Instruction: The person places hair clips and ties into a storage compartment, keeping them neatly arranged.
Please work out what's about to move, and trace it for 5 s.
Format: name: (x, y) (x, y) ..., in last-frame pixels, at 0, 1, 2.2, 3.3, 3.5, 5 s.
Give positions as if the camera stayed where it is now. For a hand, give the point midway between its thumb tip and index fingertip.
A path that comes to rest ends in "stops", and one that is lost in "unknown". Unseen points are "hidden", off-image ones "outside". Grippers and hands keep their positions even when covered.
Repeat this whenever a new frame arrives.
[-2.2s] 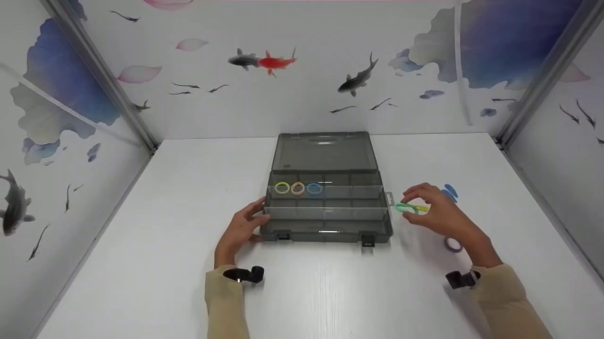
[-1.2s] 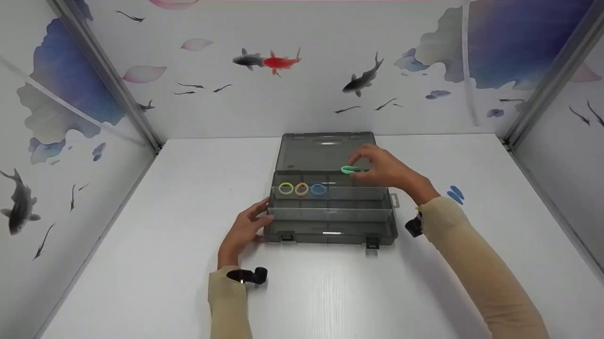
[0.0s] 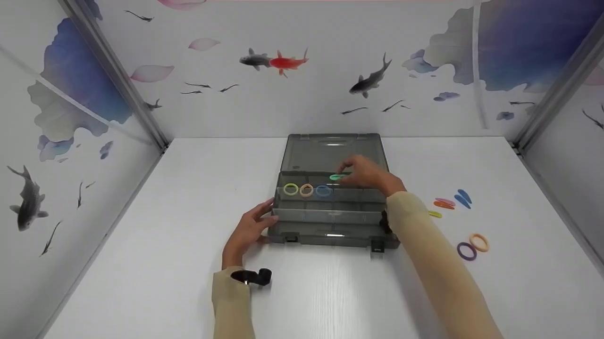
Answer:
green hair tie: (338, 176) (339, 184) (339, 190) stops
right hand: (343, 181) (345, 186) (354, 182) (420, 212) (440, 220) (476, 242)

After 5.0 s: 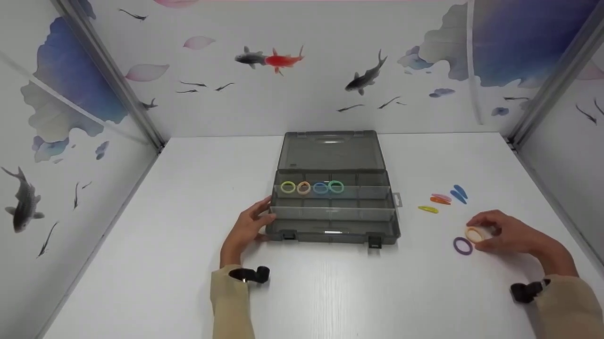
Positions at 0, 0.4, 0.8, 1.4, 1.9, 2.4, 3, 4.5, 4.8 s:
orange hair tie: (475, 234) (473, 232) (470, 221) (445, 193) (412, 176) (379, 168) (361, 161) (351, 189) (351, 189)
right hand: (472, 237) (472, 235) (467, 222) (444, 196) (412, 180) (381, 173) (364, 166) (355, 177) (361, 172)

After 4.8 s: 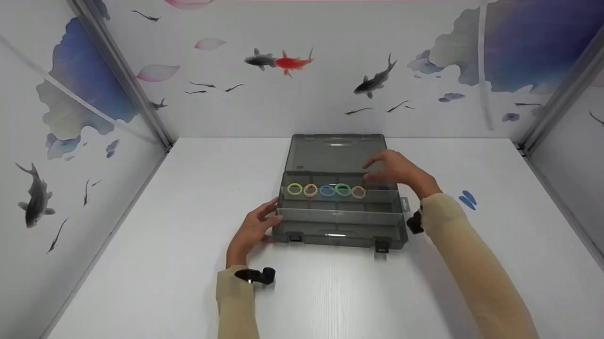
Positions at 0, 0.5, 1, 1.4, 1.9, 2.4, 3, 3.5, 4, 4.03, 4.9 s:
purple hair tie: (471, 252) (471, 252) (471, 252) (471, 252) (471, 252) (471, 252) (469, 250) (466, 244) (452, 217) (451, 216) (411, 193)
right hand: (369, 176) (384, 185) (410, 201) (431, 214) (453, 235) (469, 251) (468, 252) (465, 247) (450, 220) (448, 218) (412, 195)

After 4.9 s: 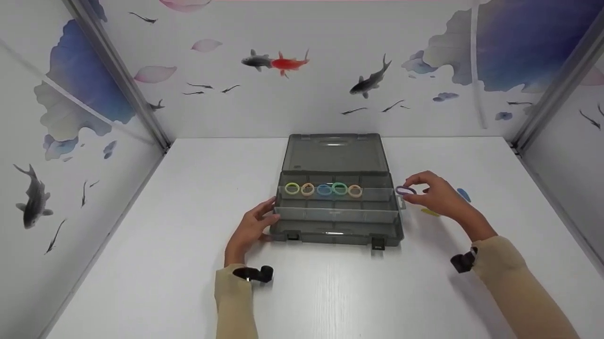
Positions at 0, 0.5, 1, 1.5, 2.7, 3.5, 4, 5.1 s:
purple hair tie: (406, 190) (387, 177) (377, 174) (372, 178) (371, 194) stops
right hand: (407, 193) (391, 182) (378, 179) (374, 181) (405, 174) (430, 198) (434, 209) (436, 215)

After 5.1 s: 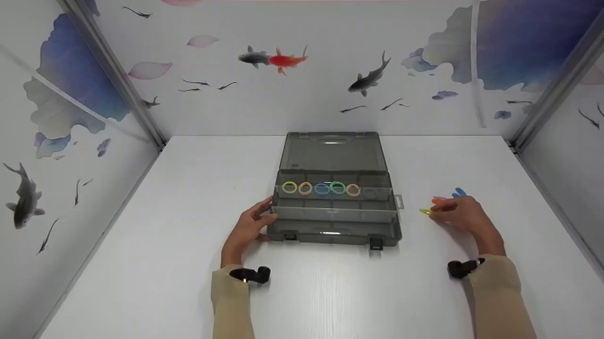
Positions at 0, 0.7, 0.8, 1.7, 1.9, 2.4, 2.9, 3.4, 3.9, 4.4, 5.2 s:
yellow hair clip: (428, 212) (428, 212) (428, 212) (426, 207) (423, 200) (408, 192) (379, 184) (333, 176) (308, 179) (288, 189) (285, 199)
right hand: (435, 215) (434, 215) (434, 215) (433, 210) (429, 204) (414, 195) (386, 188) (341, 180) (315, 183) (297, 191) (293, 201)

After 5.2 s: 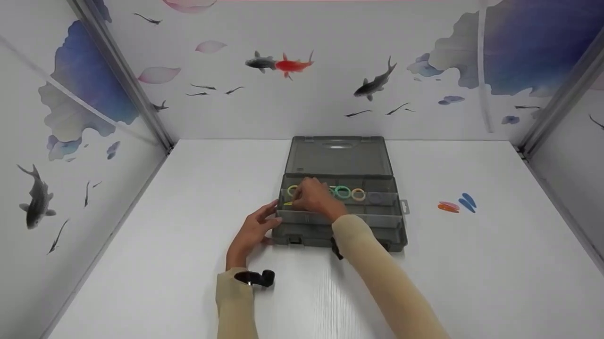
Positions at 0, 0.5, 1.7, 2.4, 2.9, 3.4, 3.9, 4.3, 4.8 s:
right hand: (298, 205) (302, 202) (392, 182) (444, 183) (447, 202) (453, 209) (452, 212) (449, 212) (446, 212)

